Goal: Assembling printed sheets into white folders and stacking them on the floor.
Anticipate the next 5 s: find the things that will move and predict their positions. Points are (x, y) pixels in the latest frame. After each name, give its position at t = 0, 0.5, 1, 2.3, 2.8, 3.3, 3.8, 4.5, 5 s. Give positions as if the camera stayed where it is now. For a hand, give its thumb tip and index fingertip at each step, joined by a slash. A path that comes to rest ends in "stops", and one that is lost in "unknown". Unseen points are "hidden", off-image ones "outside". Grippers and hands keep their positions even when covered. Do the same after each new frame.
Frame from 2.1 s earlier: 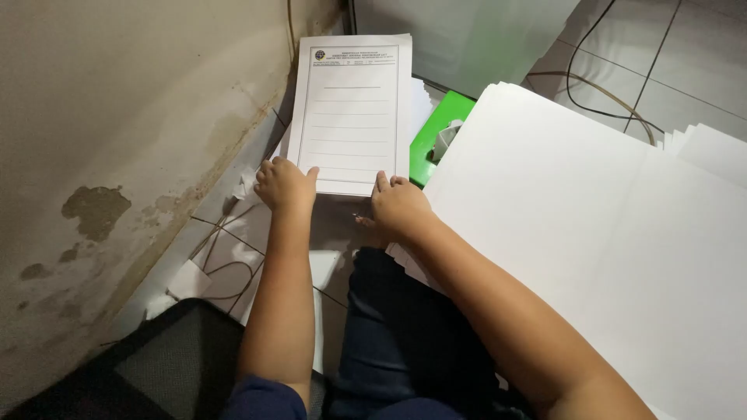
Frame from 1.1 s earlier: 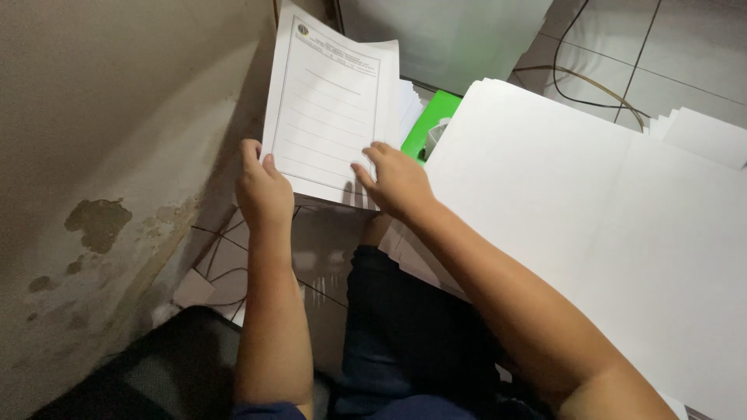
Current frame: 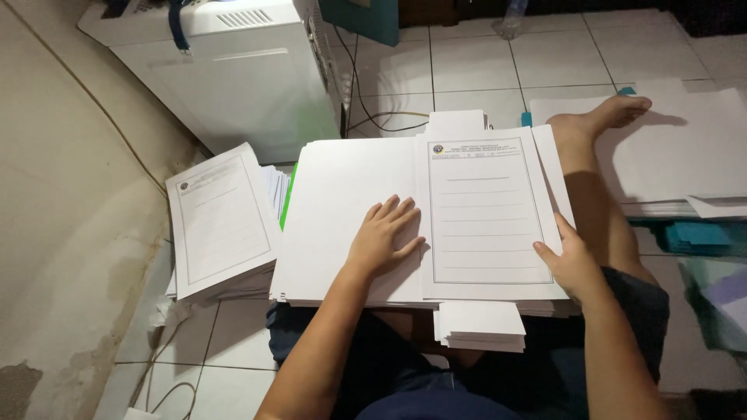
white folder with printed cover: (487, 213) (486, 218) (481, 216) (423, 215) (428, 216) (425, 221) stops
left hand: (423, 239)/(419, 211) (429, 253)/(425, 213) (424, 253)/(421, 210) (236, 182)/(258, 164) (437, 204)/(438, 181) (434, 203)/(435, 184) (431, 205)/(433, 187) (436, 202)/(430, 177) (433, 201)/(428, 179)
right hand: (535, 241)/(553, 208) (541, 245)/(550, 211) (537, 245)/(554, 214) (413, 285)/(410, 255) (421, 271)/(420, 250) (485, 241)/(512, 213) (526, 212)/(532, 186) (524, 176)/(530, 154) (527, 200)/(530, 175)

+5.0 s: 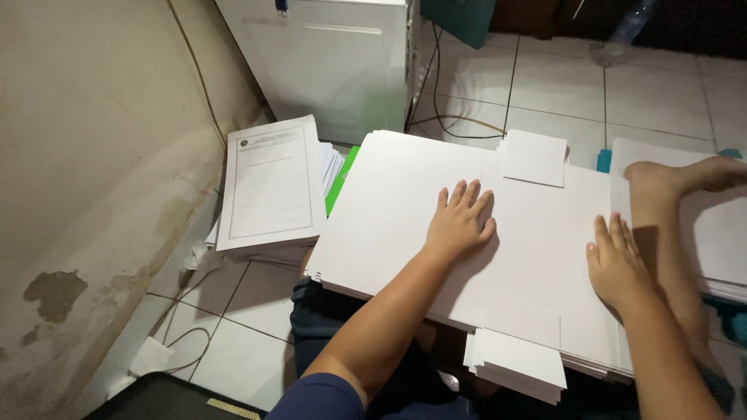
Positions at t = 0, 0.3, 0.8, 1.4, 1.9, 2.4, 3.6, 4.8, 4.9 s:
right hand: (591, 243)/(600, 218) (549, 310)/(549, 320) (520, 332)/(539, 311) (519, 309)/(532, 324) (486, 322)/(500, 335) (493, 247)/(527, 224) (501, 159)/(524, 156) (488, 293)/(512, 255) (496, 258)/(521, 230)

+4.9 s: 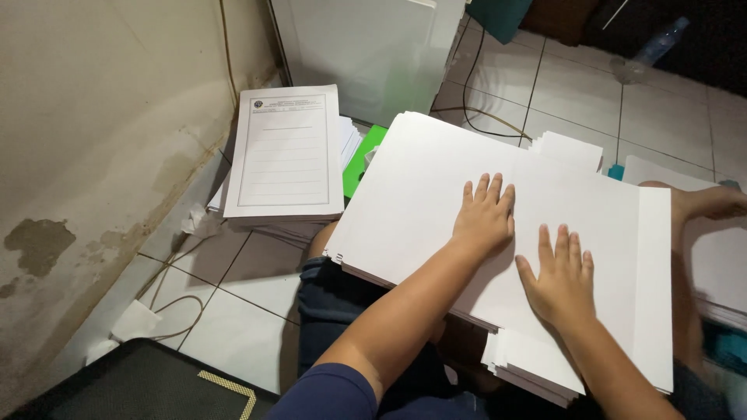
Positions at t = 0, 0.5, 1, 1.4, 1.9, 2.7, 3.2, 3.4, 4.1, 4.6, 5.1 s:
white folder with printed cover: (500, 243) (502, 247) (502, 242) (502, 240) (502, 241) (509, 252) (511, 247) (510, 248) (505, 252) (488, 231) (488, 231)
white folder with printed cover: (286, 150) (286, 150) (286, 150) (286, 150) (286, 150) (286, 150) (286, 150) (286, 150) (286, 150) (282, 149) (272, 136)
left hand: (507, 213)/(511, 188) (503, 213)/(506, 189) (517, 225)/(514, 194) (521, 255)/(522, 222) (527, 176)/(521, 148) (490, 280)/(491, 248) (500, 291)/(498, 245) (499, 282)/(498, 243) (398, 220)/(404, 210) (267, 205)/(222, 198) (215, 167)/(220, 162)
right hand: (519, 256)/(544, 231) (537, 172)/(555, 154) (582, 262)/(614, 241) (579, 260)/(612, 238) (581, 261)/(615, 240) (485, 259)/(497, 227) (551, 174)/(575, 159) (560, 190)/(589, 173) (469, 305)/(470, 258) (302, 216)/(315, 191) (302, 162)/(310, 154)

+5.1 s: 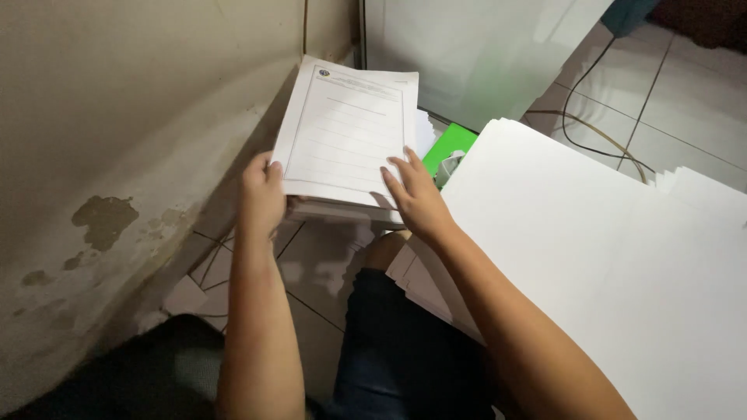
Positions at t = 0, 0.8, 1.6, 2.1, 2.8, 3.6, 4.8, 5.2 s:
white folder with printed cover: (348, 133) (694, 342) (693, 338) (702, 346) (710, 318) (598, 305) (592, 290) (573, 284)
left hand: (287, 168)/(291, 160) (597, 299)/(613, 273) (608, 339)/(625, 287) (606, 342)/(622, 283) (591, 306)/(606, 290) (453, 204)/(445, 192) (617, 274)/(631, 247) (624, 277)/(636, 248)
right hand: (382, 172)/(388, 160) outside outside outside outside (540, 356)/(567, 310) (701, 395)/(730, 370) (733, 344)/outside

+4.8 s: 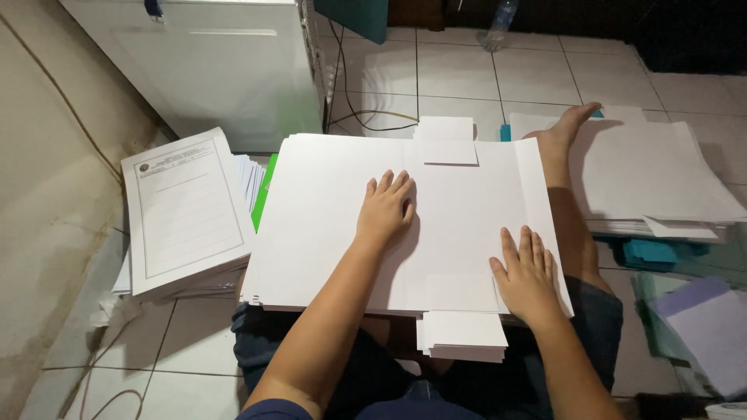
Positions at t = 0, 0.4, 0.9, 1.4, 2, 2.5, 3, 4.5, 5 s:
white folder with printed cover: (411, 224) (405, 226) (405, 227) (409, 233) (416, 220) (420, 225) (416, 221) (427, 237) (410, 227)
left hand: (410, 204)/(413, 181) (413, 203)/(413, 180) (424, 212)/(412, 179) (419, 202)/(407, 179) stops
right hand: (493, 256)/(505, 230) (503, 213)/(511, 190) (509, 227)/(518, 204) (505, 174)/(511, 155) (485, 285)/(483, 294) (485, 294)/(506, 316) (430, 274)/(448, 256) (402, 153)/(420, 143) (498, 202)/(522, 183)

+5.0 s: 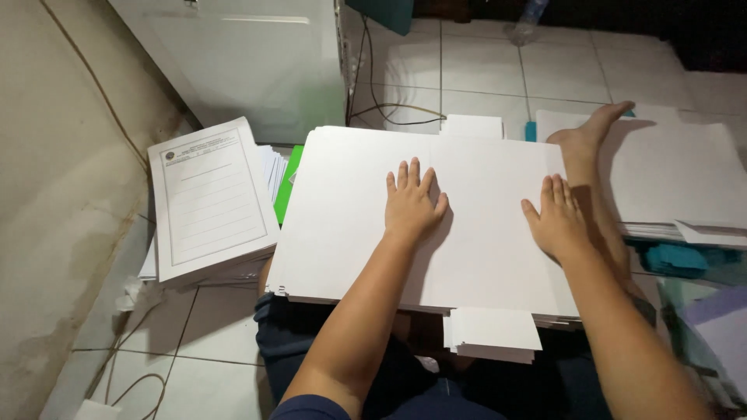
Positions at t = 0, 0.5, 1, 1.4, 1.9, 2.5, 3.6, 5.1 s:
white folder with printed cover: (211, 198) (211, 198) (211, 198) (211, 198) (211, 198) (203, 189) (331, 115) (493, 217)
left hand: (442, 196)/(431, 171) (467, 225)/(439, 196) (456, 161)/(434, 138) (450, 279)/(446, 243) (219, 241)/(197, 236) (190, 251)/(156, 263) (271, 260)/(274, 266) (440, 257)/(437, 214)
right hand: (523, 198)/(547, 180) (520, 233)/(547, 211) (523, 231)/(551, 209) (485, 244)/(518, 213) (293, 271)/(319, 225) (234, 263)/(252, 229) (418, 193)/(417, 164) (556, 269)/(569, 242)

